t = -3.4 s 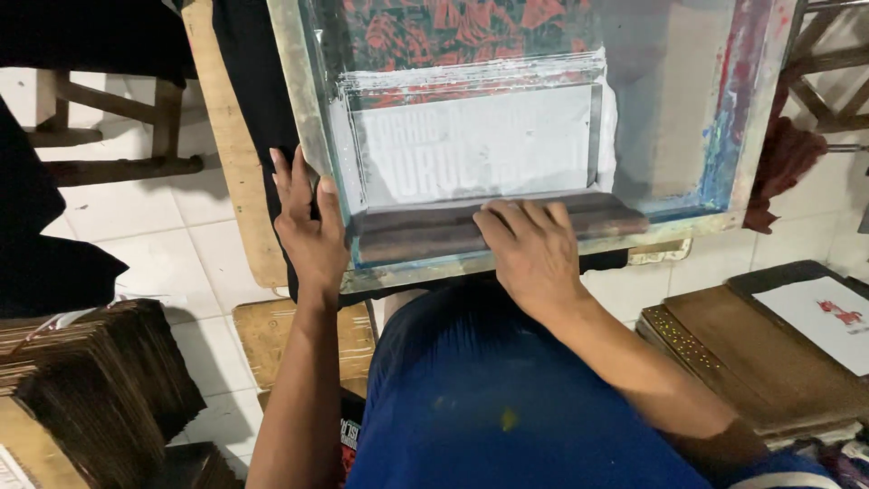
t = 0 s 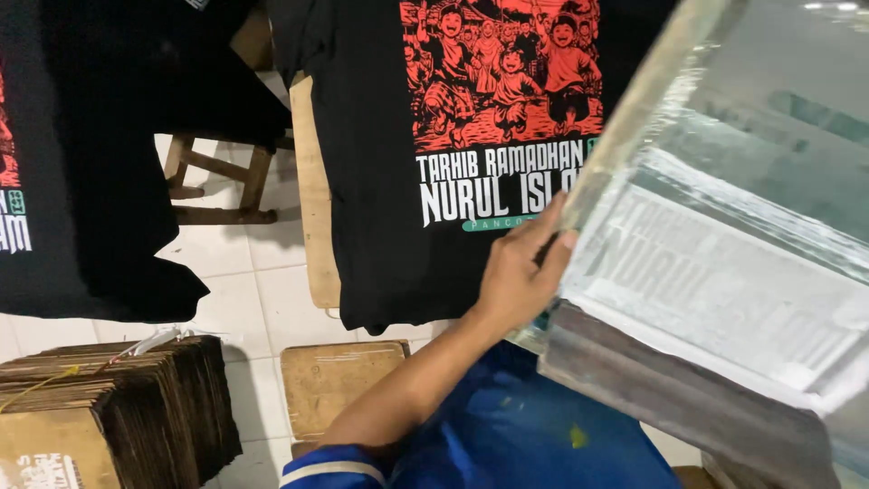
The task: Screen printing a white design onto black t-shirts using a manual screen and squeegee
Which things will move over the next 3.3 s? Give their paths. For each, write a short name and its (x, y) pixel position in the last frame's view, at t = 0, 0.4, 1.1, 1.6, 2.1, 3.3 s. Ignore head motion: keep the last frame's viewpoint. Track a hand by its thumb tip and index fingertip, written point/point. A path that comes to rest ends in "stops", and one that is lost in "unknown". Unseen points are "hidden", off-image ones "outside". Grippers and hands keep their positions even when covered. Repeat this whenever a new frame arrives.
wooden-framed printing screen: (740, 217) (590, 139) (568, 151) (562, 158) (562, 161) (560, 171)
dark wooden squeegee: (686, 401) (541, 292) (531, 285) (529, 282) (531, 273) (533, 282)
left hand: (569, 239)/(565, 193) (389, 206)/(377, 181) (384, 213)/(368, 190) stops

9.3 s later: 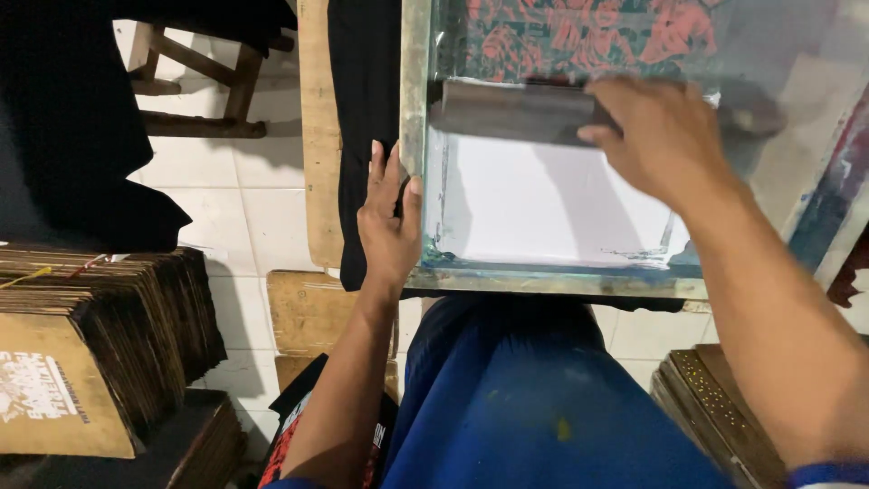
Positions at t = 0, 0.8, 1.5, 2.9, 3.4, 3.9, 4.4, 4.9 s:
wooden-framed printing screen: (631, 136) (620, 125) (609, 119) (643, 120) (638, 127) (623, 136) (631, 125) (624, 133)
dark wooden squeegee: (604, 114) (648, 113) (619, 101) (623, 168) (638, 119) (616, 177) (607, 168) (593, 195)
right hand: (584, 133)/(589, 93) (625, 134)/(627, 97) (603, 123)/(599, 88) (611, 172)/(589, 163) (628, 136)/(620, 110) (615, 196)/(613, 173) (595, 176)/(577, 154) (594, 192)/(562, 181)

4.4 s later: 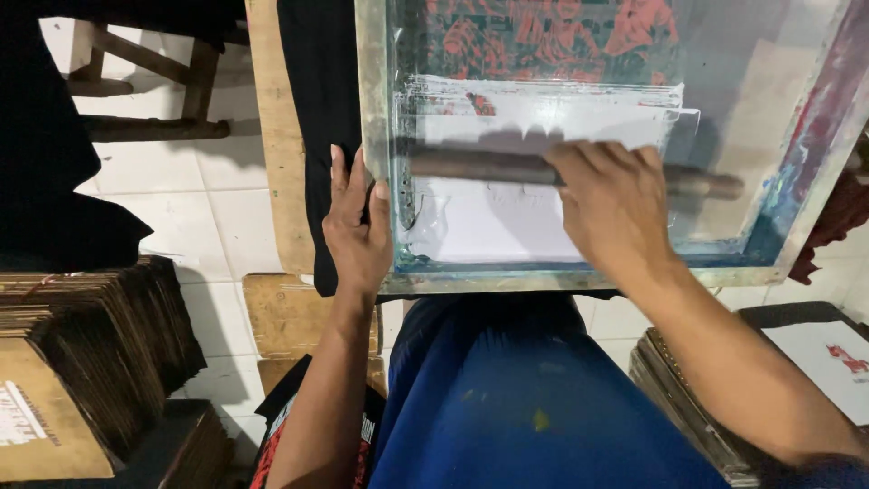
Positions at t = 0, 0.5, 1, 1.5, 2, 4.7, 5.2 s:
wooden-framed printing screen: (597, 129) (590, 137) (590, 130) (597, 141) (617, 151) outside (860, 296)
dark wooden squeegee: (576, 171) (563, 200) (585, 111) (563, 217) (543, 278) outside (770, 451)
left hand: (378, 185)/(358, 145) (382, 189)/(361, 152) (379, 187)/(358, 152) (377, 183)/(357, 145) (384, 182)/(363, 141) (782, 375)/(803, 329) (685, 283)/(697, 234)
right hand: (565, 180)/(546, 158) (564, 196)/(532, 186) (581, 133)/(554, 102) (553, 218)/(532, 206) (534, 288)/(522, 270) unknown

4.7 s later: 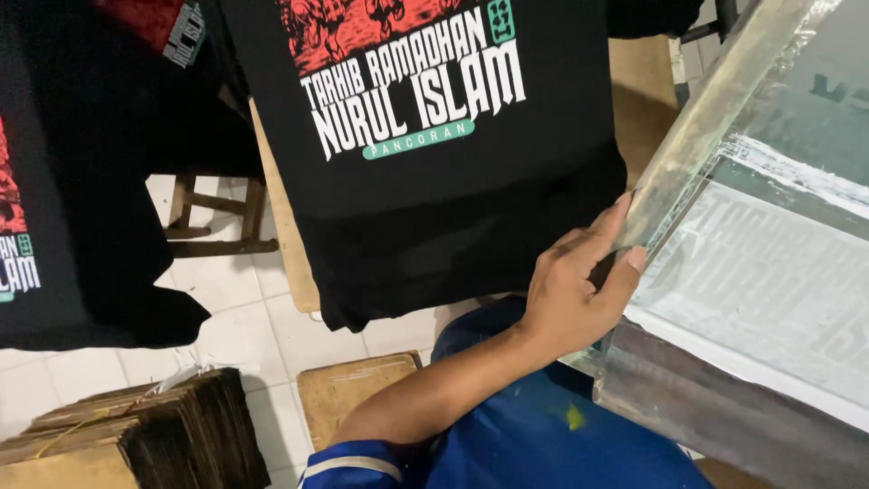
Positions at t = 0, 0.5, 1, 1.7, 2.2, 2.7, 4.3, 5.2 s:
wooden-framed printing screen: (767, 238) (661, 143) (530, 116) (532, 125) (527, 131) (526, 129) (529, 121) (540, 125)
dark wooden squeegee: (747, 414) (641, 327) (511, 255) (512, 256) (512, 254) (511, 250) (510, 245) (514, 253)
left hand: (641, 251)/(631, 194) (530, 193)/(518, 144) (355, 204)/(340, 185) stops

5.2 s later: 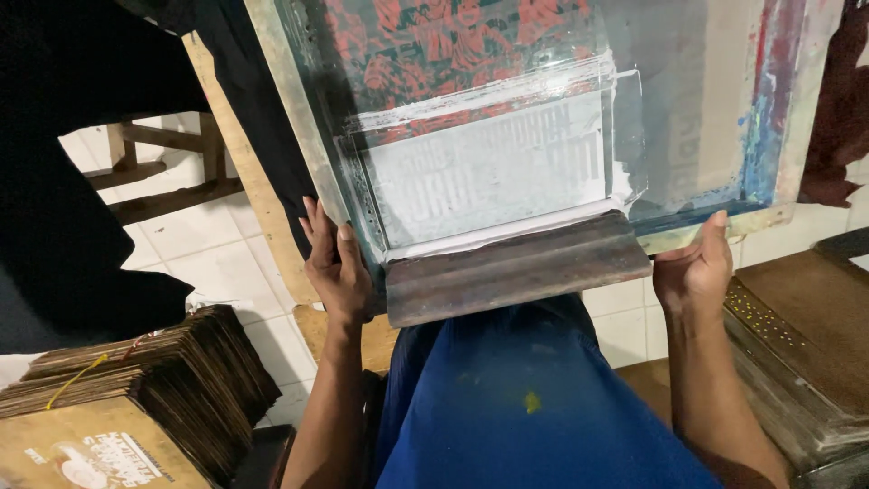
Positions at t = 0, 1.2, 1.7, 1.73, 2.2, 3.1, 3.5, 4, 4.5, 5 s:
wooden-framed printing screen: (550, 122) (537, 126) (533, 125) (532, 124) (541, 124) (531, 133) (527, 142) (521, 137) stops
dark wooden squeegee: (515, 270) (515, 271) (517, 270) (516, 270) (513, 270) (508, 220) (514, 195) (562, 128) (731, 87) (646, 106)
right hand: (719, 217)/(697, 227) (716, 216)/(684, 229) (715, 214)/(693, 220) (714, 214)/(694, 236) (725, 214)/(708, 241) (508, 233)/(500, 210) (514, 212)/(507, 189) (583, 151)/(598, 134) (725, 92)/(751, 81) (637, 116)/(655, 105)

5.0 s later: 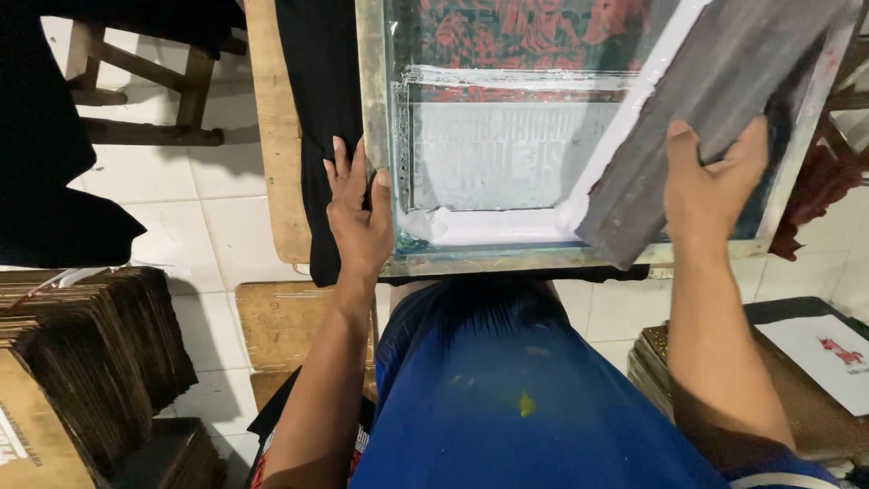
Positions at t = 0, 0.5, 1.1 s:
dark wooden squeegee: (699, 115) (576, 106) (564, 202)
right hand: (689, 124)/(708, 116) (555, 123)/(585, 113) (549, 216)/(541, 179)

